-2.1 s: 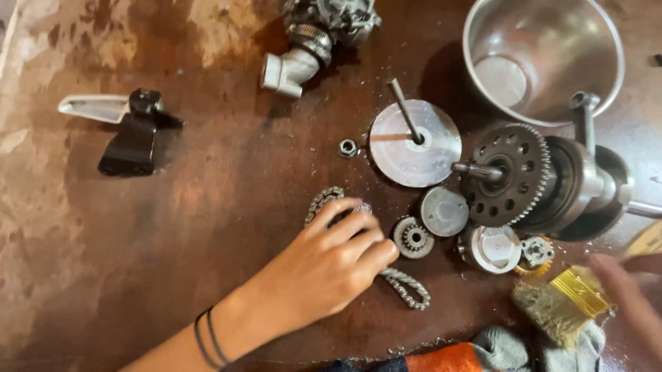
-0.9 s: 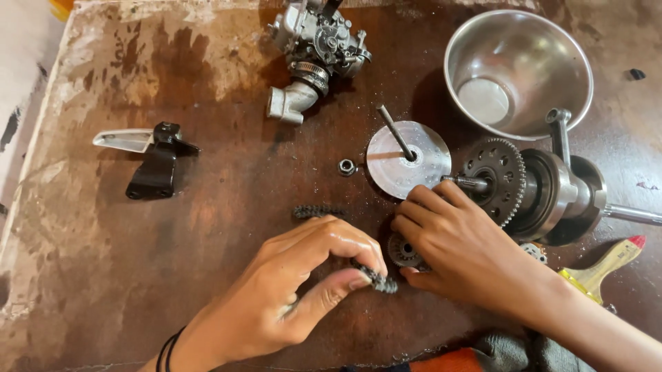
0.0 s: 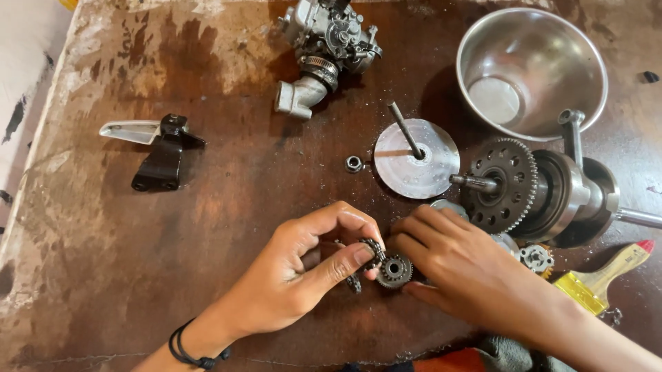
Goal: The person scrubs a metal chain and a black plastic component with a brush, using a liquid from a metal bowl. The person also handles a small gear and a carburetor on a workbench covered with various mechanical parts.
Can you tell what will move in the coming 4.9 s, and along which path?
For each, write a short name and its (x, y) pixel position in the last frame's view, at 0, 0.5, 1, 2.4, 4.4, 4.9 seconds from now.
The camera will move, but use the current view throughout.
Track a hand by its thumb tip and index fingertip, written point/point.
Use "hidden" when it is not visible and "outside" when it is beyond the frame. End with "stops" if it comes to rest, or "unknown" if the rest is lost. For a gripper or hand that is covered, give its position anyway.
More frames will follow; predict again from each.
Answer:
metal chain loop: (367, 255) (346, 256) (333, 283) (340, 240) (325, 205) (325, 205)
small steel gear: (394, 270) (377, 284) (371, 278) (393, 239) (396, 253) (391, 257)
paintbrush with red-tipped wooden handle: (588, 288) (588, 288) (588, 288) (588, 288) hidden (462, 298)
left hand: (367, 250)/(375, 246) (358, 245)/(356, 232) (321, 313)/(316, 282) (357, 247)/(360, 234) (391, 291)/(390, 230) (381, 285)/(382, 240)
right hand: (411, 292)/(398, 240) (390, 308)/(383, 247) (380, 301)/(377, 253) (402, 254)/(403, 217) unknown

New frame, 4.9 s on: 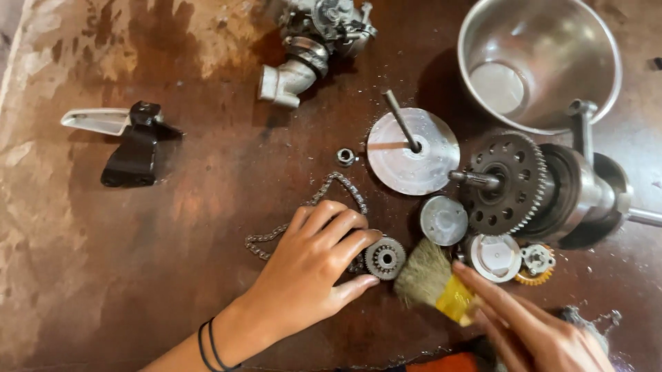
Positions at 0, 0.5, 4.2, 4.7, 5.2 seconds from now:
black bracket with silver lever: (136, 138) (136, 138) (291, 211) (296, 216) (292, 218)
left hand: (373, 287)/(375, 240) (368, 286)/(367, 242) (312, 263)/(303, 250) (301, 265)/(271, 213) (267, 241)/(261, 219)
right hand: (472, 315)/(464, 269) (456, 350)/(448, 287) unknown

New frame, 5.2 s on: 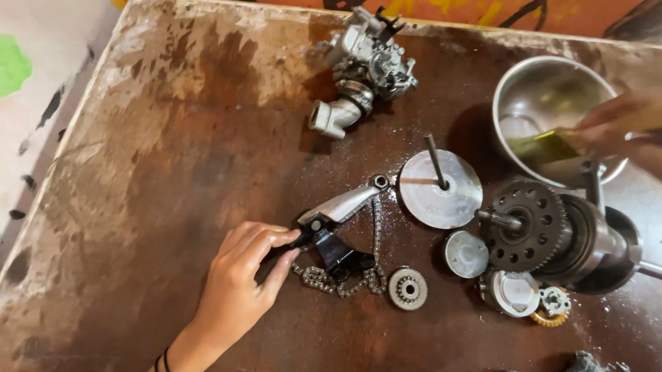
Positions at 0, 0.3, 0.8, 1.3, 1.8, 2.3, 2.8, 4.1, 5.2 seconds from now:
paintbrush with red-tipped wooden handle: hidden (563, 128) (564, 122) (496, 206) (392, 259) (405, 266) (409, 272) (398, 289) (372, 281)
left hand: (297, 252)/(295, 231) (296, 256)/(294, 241) (302, 264)/(300, 247) (299, 260)/(297, 235) (302, 264)/(313, 228) (301, 266)/(319, 228) (290, 270)/(329, 247) (324, 300)/(329, 248) (294, 259)/(296, 242)

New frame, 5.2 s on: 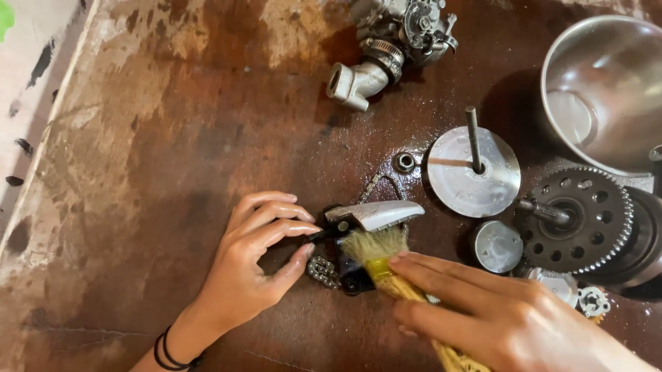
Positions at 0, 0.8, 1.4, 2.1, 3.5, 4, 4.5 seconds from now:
paintbrush with red-tipped wooden handle: (398, 284) (347, 282) (346, 288) (395, 309) (409, 273) (542, 245) outside
black bracket with silver lever: (348, 229) (354, 219) (354, 220) (346, 238) (347, 244) (350, 238) (403, 225)
left hand: (308, 250)/(311, 232) (270, 251)/(303, 240) (272, 252)/(304, 241) (307, 259)/(306, 250) (315, 261)/(305, 247) (322, 249)/(304, 228) (424, 182)/(418, 171)
right hand: (424, 352)/(397, 320) (365, 334)/(349, 313) (361, 344)/(345, 317) (434, 354)/(399, 326) (409, 286)/(398, 286) unknown

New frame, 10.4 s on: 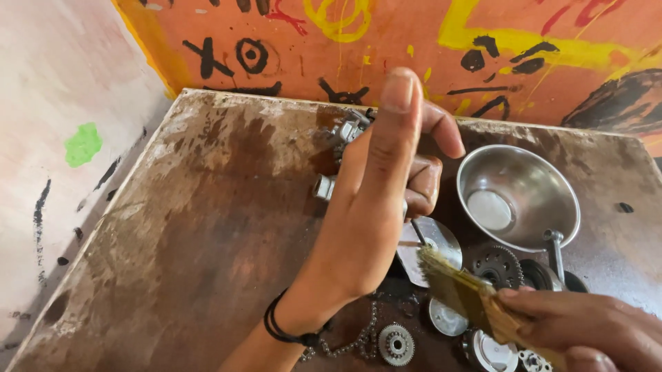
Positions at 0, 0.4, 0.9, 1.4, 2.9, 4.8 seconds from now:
paintbrush with red-tipped wooden handle: (478, 303) (456, 295) (486, 305) (544, 282) (561, 221) hidden
black bracket with silver lever: (398, 274) (409, 258) (423, 275) (539, 229) (466, 217) (447, 204)
left hand: (381, 68)/(444, 157) (354, 94)/(443, 150) (444, 114)/(474, 132) (568, 289)/(555, 226) (474, 232)/(468, 180) (473, 229)/(477, 170)
right hand: (569, 344)/(530, 328) (433, 303)/(433, 289) (447, 315)/(467, 326) (547, 279)/(527, 250) (547, 223)/(557, 216) unknown

